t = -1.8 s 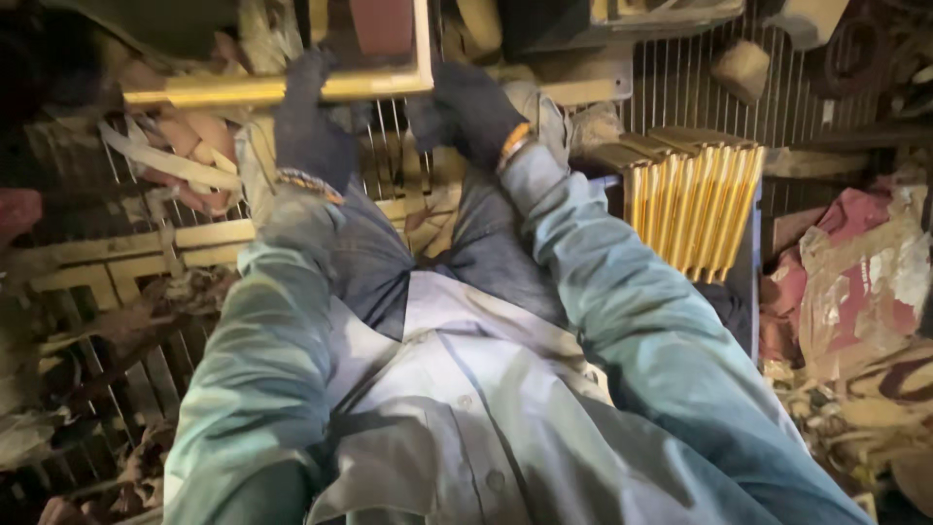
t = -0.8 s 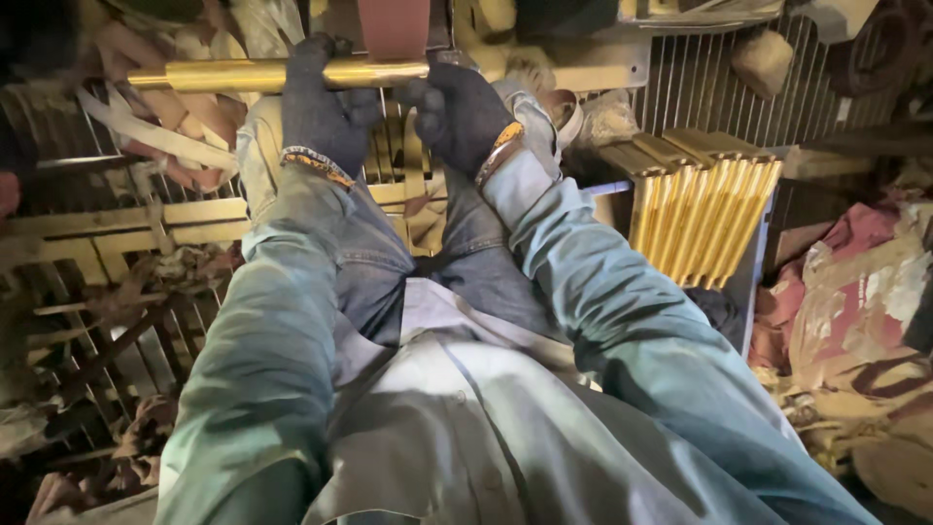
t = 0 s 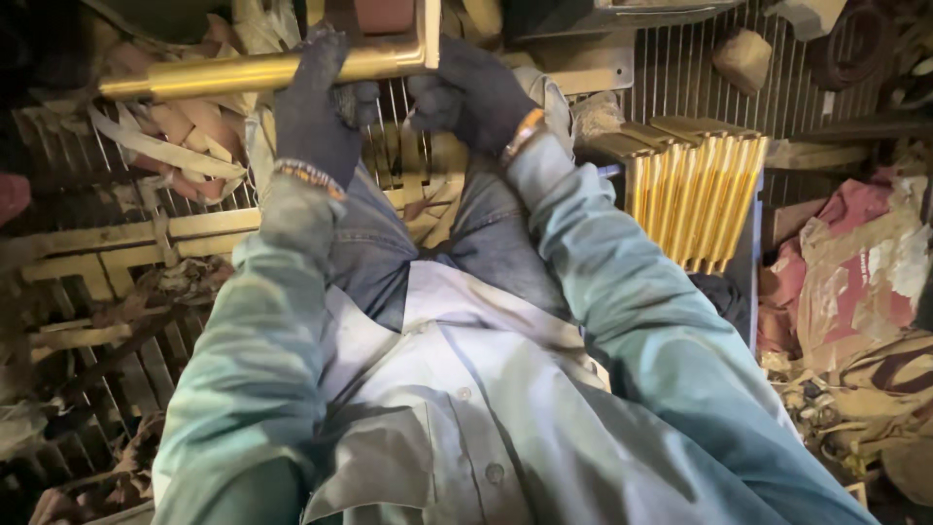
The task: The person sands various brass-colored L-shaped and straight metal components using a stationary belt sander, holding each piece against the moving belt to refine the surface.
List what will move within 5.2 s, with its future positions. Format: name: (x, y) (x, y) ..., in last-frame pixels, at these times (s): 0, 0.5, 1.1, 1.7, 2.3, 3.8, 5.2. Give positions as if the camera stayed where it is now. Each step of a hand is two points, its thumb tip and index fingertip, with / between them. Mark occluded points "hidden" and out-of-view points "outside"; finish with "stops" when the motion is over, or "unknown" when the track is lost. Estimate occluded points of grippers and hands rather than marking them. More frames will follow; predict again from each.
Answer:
brass L-shaped tube with flat arm: (313, 69) (289, 63) (287, 76) (305, 109) outside hidden hidden
brass L-shaped tube with flat arm: (639, 185) (639, 185) (639, 185) (639, 185) (639, 185) (621, 171) (434, 134)
left hand: (362, 71)/(355, 42) (307, 25)/(332, 35) (330, 78)/(340, 61) (381, 145)/(377, 123) outside (385, 146)/(381, 133) (353, 125)/(351, 90)
right hand: (418, 104)/(406, 61) (395, 112)/(404, 76) (450, 67)/(417, 76) (448, 95)/(438, 56) (407, 156)/(390, 122) (610, 164)/(632, 155) (441, 139)/(461, 72)

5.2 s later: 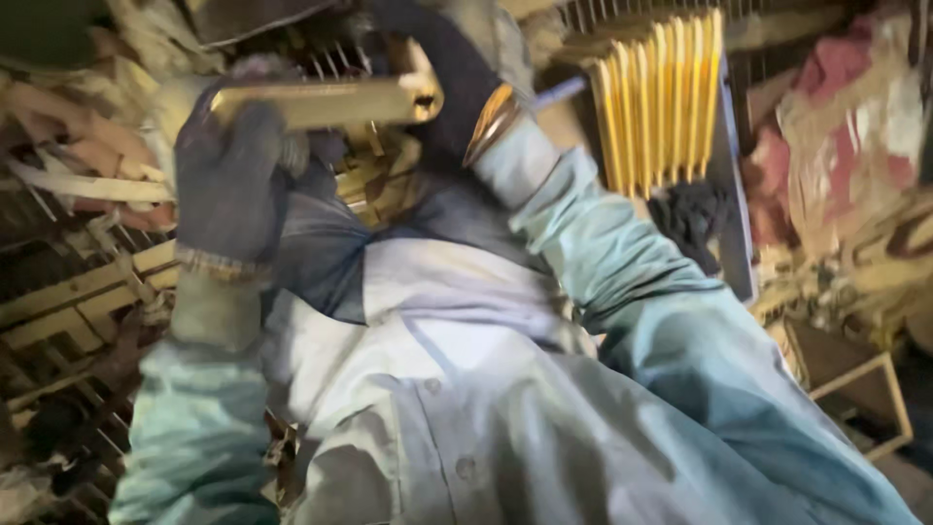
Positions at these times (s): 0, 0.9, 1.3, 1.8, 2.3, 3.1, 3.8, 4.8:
brass L-shaped tube with flat arm: (364, 102) (350, 19) (347, 21) (342, 17) (348, 11) (445, 55) (446, 102) (429, 66)
left hand: (269, 110)/(259, 72) (271, 26)/(283, 25) (271, 21)/(284, 27) (269, 12)/(285, 25) (261, 4)/(279, 19) (259, 54)/(287, 36) (311, 60)/(317, 47) (301, 37)/(317, 25)
right hand: (381, 107)/(381, 27) (371, 26)/outside (365, 19)/outside (365, 24)/outside (377, 27)/outside (418, 60)/(411, 45) (406, 111)/(391, 105) (391, 88)/(385, 86)

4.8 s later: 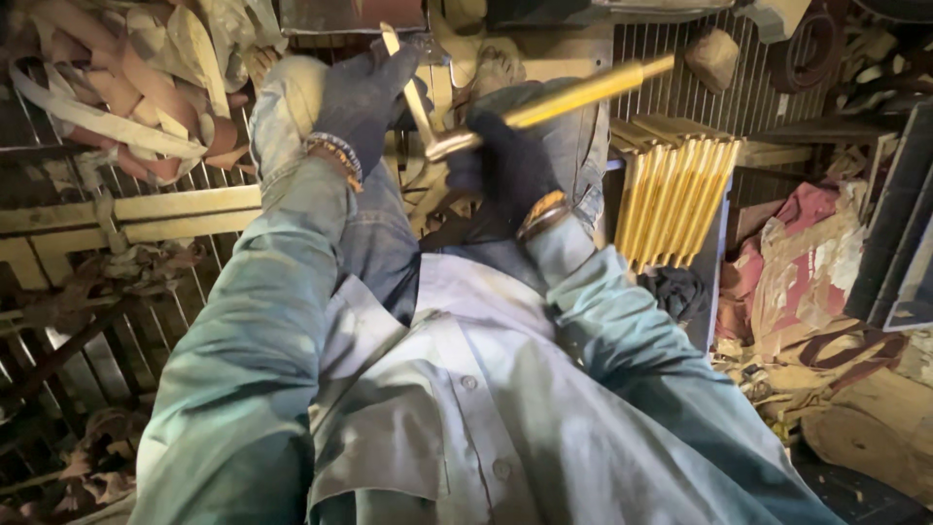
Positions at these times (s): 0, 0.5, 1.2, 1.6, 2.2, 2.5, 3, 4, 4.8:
brass L-shaped tube with flat arm: (507, 122) (505, 96) (499, 70) (514, 102) (475, 68) (473, 57) (528, 122) (490, 77) (453, 36)
left hand: (412, 70)/(425, 62) (408, 60)/(425, 61) (409, 70)/(416, 63) (413, 99)/(403, 85) (406, 62)/(422, 59) (412, 66)/(419, 59) (378, 48)/(408, 36) (357, 41)/(387, 58) (329, 7)/(371, 42)
right hand: (471, 133)/(463, 129) (487, 96)/(475, 106) (484, 64)/(478, 88) (478, 118)/(492, 91) outside outside (495, 112)/(482, 103) (495, 49)/(499, 46) (452, 42)/(477, 16)

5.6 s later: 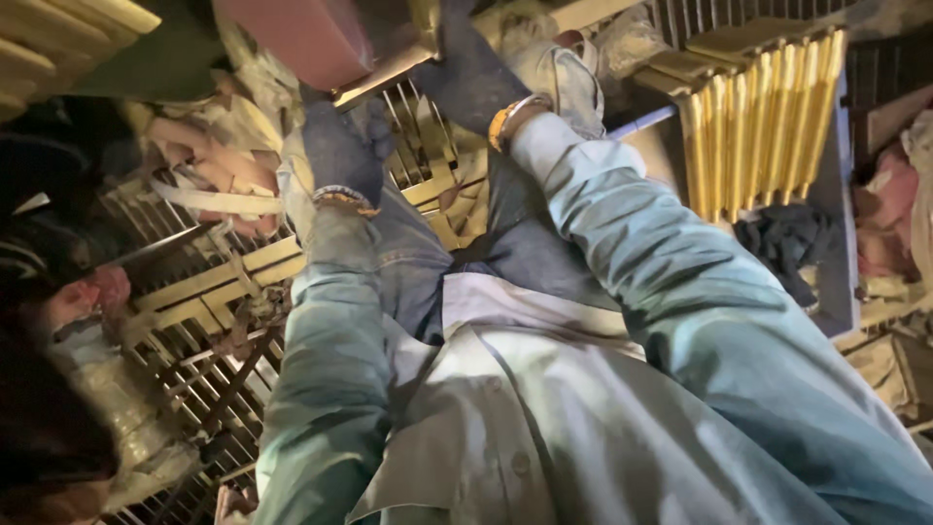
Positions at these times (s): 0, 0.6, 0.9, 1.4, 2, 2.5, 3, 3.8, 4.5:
brass L-shaped tube with flat arm: (413, 55) (390, 64) (427, 46) (473, 88) (492, 146) (446, 79) (423, 59) (446, 50) (434, 56)
left hand: (314, 87)/(351, 85) (326, 97)/(302, 79) (317, 87)/(350, 88) (312, 111)/(344, 105) (378, 237)/(355, 201) (375, 114)/(377, 104) (353, 88)/(367, 95) (362, 92)/(360, 74) (346, 97)/(331, 72)
right hand: (420, 68)/(439, 11) (391, 69)/outside (425, 63)/outside (456, 115)/(484, 58) (467, 186)/(465, 170) (465, 62)/(448, 32) (458, 6)/(452, 29) (497, 10)/outside (467, 44)/outside

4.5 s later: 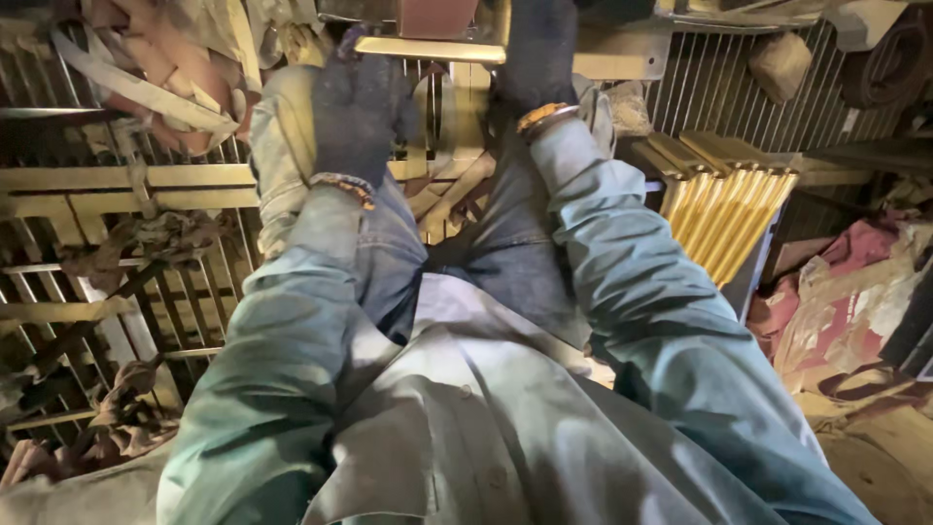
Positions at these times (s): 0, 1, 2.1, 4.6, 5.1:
brass L-shaped tube with flat arm: (466, 52) (512, 104) (469, 64) hidden hidden
left hand: (373, 59)/(362, 27) (400, 101)/(417, 73) (378, 63)/(417, 69) unknown
right hand: (494, 54)/outside (504, 98)/(550, 34) unknown

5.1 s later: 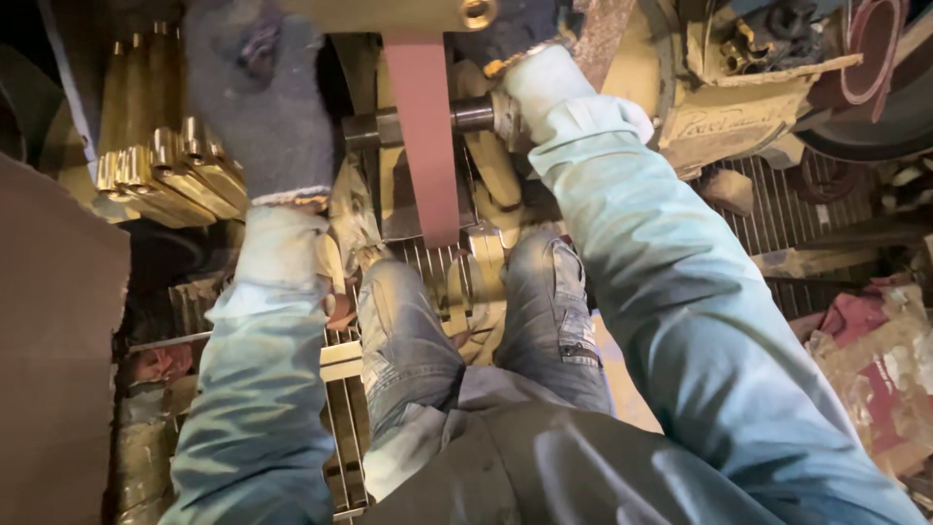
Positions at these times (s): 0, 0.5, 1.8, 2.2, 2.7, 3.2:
brass L-shaped tube with flat arm: (430, 12) outside (402, 21) (473, 51) (467, 243) (462, 245)
left hand: (304, 12)/outside outside (299, 61)/(281, 46) (356, 56)/(336, 40) (351, 189)/(358, 181) (381, 224)/(368, 214)

